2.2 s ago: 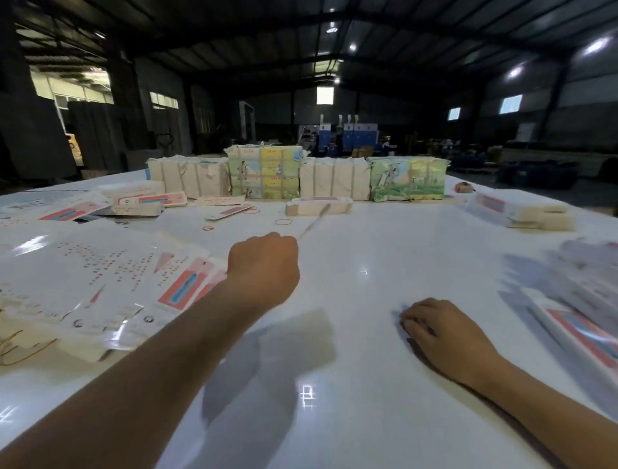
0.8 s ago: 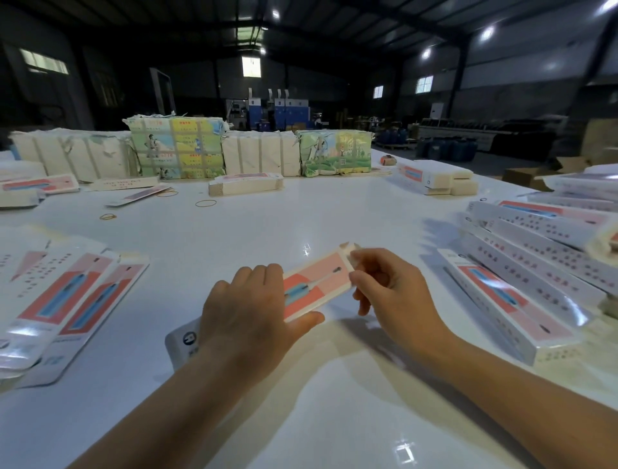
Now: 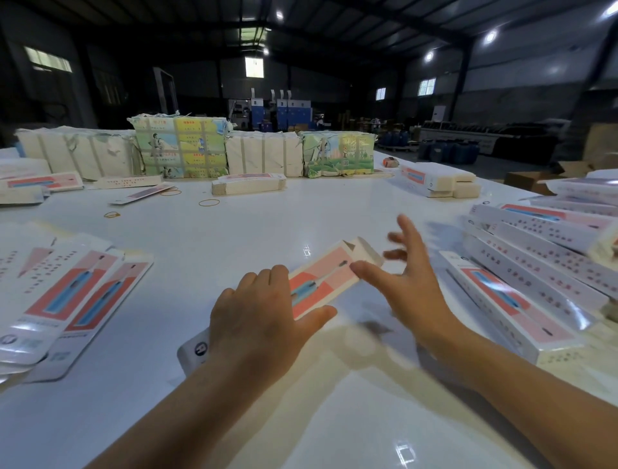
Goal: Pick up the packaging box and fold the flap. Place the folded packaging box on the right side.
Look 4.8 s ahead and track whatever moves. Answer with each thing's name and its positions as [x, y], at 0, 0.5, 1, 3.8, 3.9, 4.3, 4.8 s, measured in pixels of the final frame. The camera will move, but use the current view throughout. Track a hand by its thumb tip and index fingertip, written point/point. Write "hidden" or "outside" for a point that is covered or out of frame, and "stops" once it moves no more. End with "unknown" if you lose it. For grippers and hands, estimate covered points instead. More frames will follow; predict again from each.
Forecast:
pink and white packaging box: [295, 293] [307, 306] [303, 303] outside [551, 183] stops
left hand: [337, 313]/[291, 282] [350, 330]/[308, 286] [340, 325]/[295, 296] unknown
right hand: [351, 262]/[382, 220] [351, 259]/[347, 284] [368, 266]/[345, 279] outside outside [371, 222]/[356, 222] [333, 306]/[323, 302]

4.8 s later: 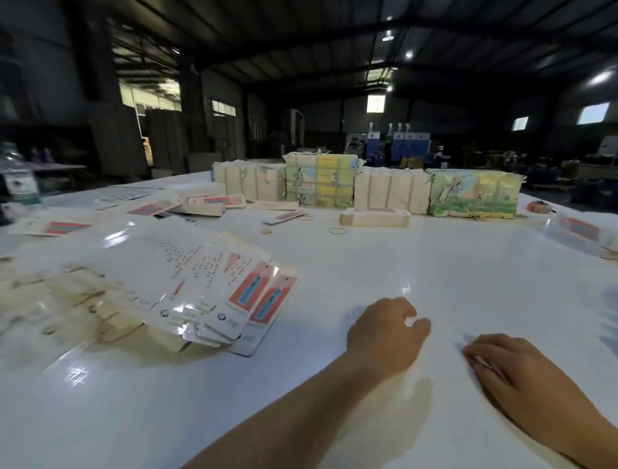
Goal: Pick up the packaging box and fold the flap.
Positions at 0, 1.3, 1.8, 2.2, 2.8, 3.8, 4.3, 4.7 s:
pink and white packaging box: [243, 294] [434, 343] [440, 337] [430, 343] [429, 344] [420, 328] [428, 339] [431, 348]
left hand: [427, 318]/[417, 312] [454, 351]/[482, 311] [470, 369]/[474, 317] [490, 371]/[432, 315] [472, 379]/[431, 299] [467, 365]/[418, 312] [488, 368]/[421, 327] [482, 386]/[428, 349]
right hand: [474, 370]/[460, 362] [476, 355]/[465, 357] [525, 314]/[509, 328] [512, 327]/[518, 301] [495, 355]/[483, 332] [516, 325]/[507, 314] [508, 330]/[519, 291] [503, 346]/[504, 356]

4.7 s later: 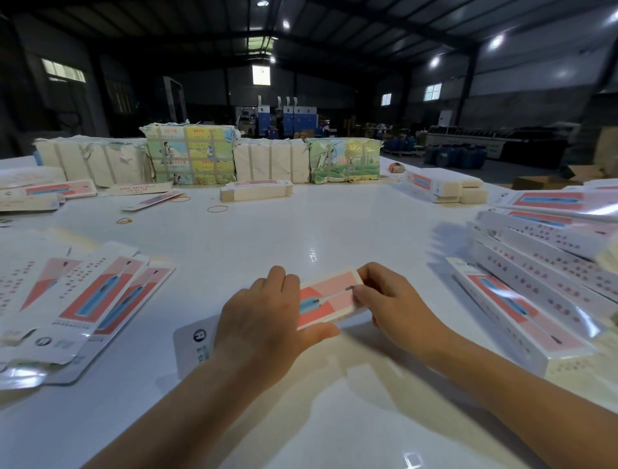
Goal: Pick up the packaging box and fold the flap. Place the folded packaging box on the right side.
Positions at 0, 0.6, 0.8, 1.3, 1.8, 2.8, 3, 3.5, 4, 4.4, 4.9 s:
pink and white packaging box: [295, 308] [296, 302] [303, 303] [298, 301] [297, 305] [282, 298] [278, 312] [516, 127] [588, 185] stops
left hand: [335, 330]/[291, 309] [337, 326]/[296, 286] [347, 328]/[303, 292] [335, 320]/[288, 301] [335, 324]/[287, 305] [319, 321]/[273, 305] [318, 337]/[280, 305] unknown
right hand: [356, 289]/[355, 298] [349, 274]/[338, 269] [359, 273]/[350, 269] [362, 268]/[345, 262] [369, 277]/[345, 279] [350, 282]/[349, 286] [331, 329]/[317, 271] [583, 142]/[577, 117] outside [358, 262]/[342, 258] [346, 328]/[333, 330]

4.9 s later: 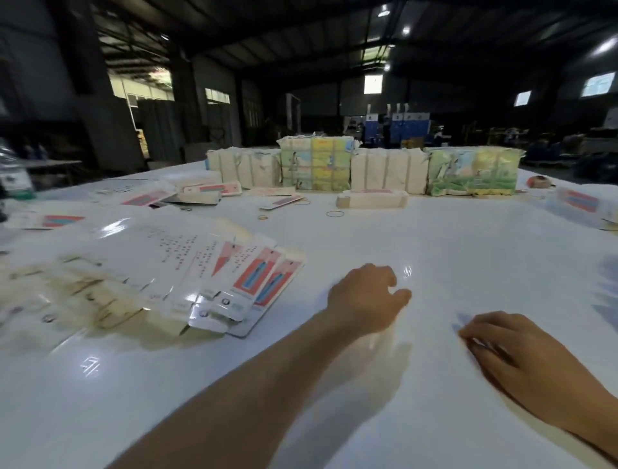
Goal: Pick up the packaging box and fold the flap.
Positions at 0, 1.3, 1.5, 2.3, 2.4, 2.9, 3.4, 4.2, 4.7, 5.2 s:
pink and white packaging box: [248, 278] [444, 321] [444, 311] [431, 317] [431, 313] [430, 309] [426, 311] [441, 319] [457, 324] [440, 324]
left hand: [408, 288]/[396, 281] [485, 338]/[497, 290] [494, 327]/[479, 283] [485, 343]/[423, 281] [486, 342]/[431, 273] [475, 330]/[443, 299] [478, 336]/[432, 282] [502, 352]/[454, 291] [521, 362]/[465, 299] [500, 341]/[434, 315]
right hand: [476, 350]/[459, 348] [482, 335]/[468, 337] [527, 287]/[500, 283] [494, 298]/[484, 276] [496, 308]/[483, 286] [490, 310]/[498, 324] [513, 294]/[504, 285] [517, 298]/[495, 291] [506, 299]/[506, 292] [518, 287]/[486, 308]

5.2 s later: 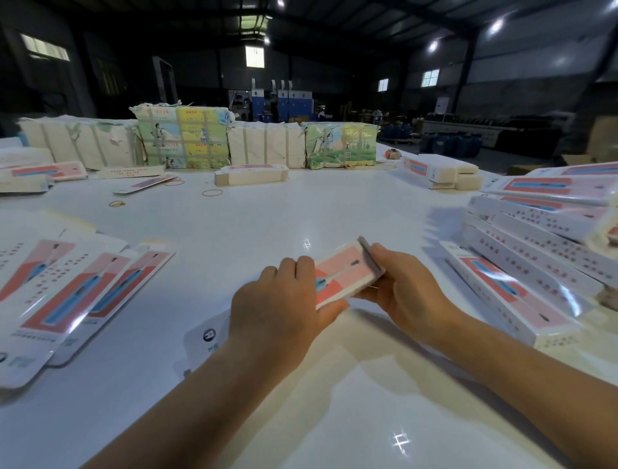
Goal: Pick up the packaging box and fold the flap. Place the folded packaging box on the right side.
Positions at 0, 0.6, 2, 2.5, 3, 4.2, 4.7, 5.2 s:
pink and white packaging box: [307, 290] [306, 289] [288, 299] [468, 215] [577, 163] stops
pink and white packaging box: [66, 306] [66, 306] [66, 306] hidden hidden [43, 307] [57, 271] [309, 278]
left hand: [350, 295]/[301, 282] [348, 301]/[305, 275] [337, 325]/[294, 288] unknown
right hand: [366, 242]/[342, 266] [377, 254]/[351, 258] [340, 316]/[325, 267] unknown

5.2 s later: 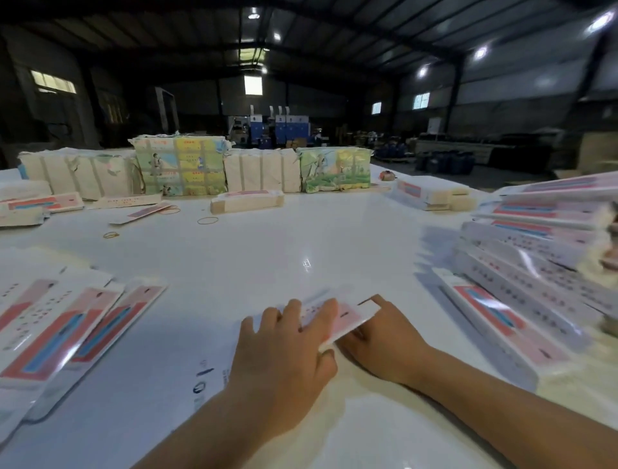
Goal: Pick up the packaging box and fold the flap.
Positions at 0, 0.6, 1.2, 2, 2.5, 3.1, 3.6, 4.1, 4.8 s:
pink and white packaging box: [295, 340] [273, 348] [279, 346] [287, 335] [283, 335] [296, 344] [290, 335] [294, 348] [295, 344]
left hand: [333, 340]/[336, 288] [329, 338]/[300, 284] [340, 355]/[310, 281] [328, 337]/[293, 316] [326, 347]/[284, 311] [348, 356]/[303, 319] [341, 347]/[297, 310] [349, 344]/[303, 318] [347, 358]/[304, 309]
right hand: [340, 324]/[335, 327] [338, 313]/[332, 305] [335, 336]/[336, 323] [336, 322]/[344, 334] [349, 307]/[336, 312] [353, 310]/[348, 318] [346, 298]/[345, 282] [346, 303]/[340, 301] [356, 301]/[335, 295]

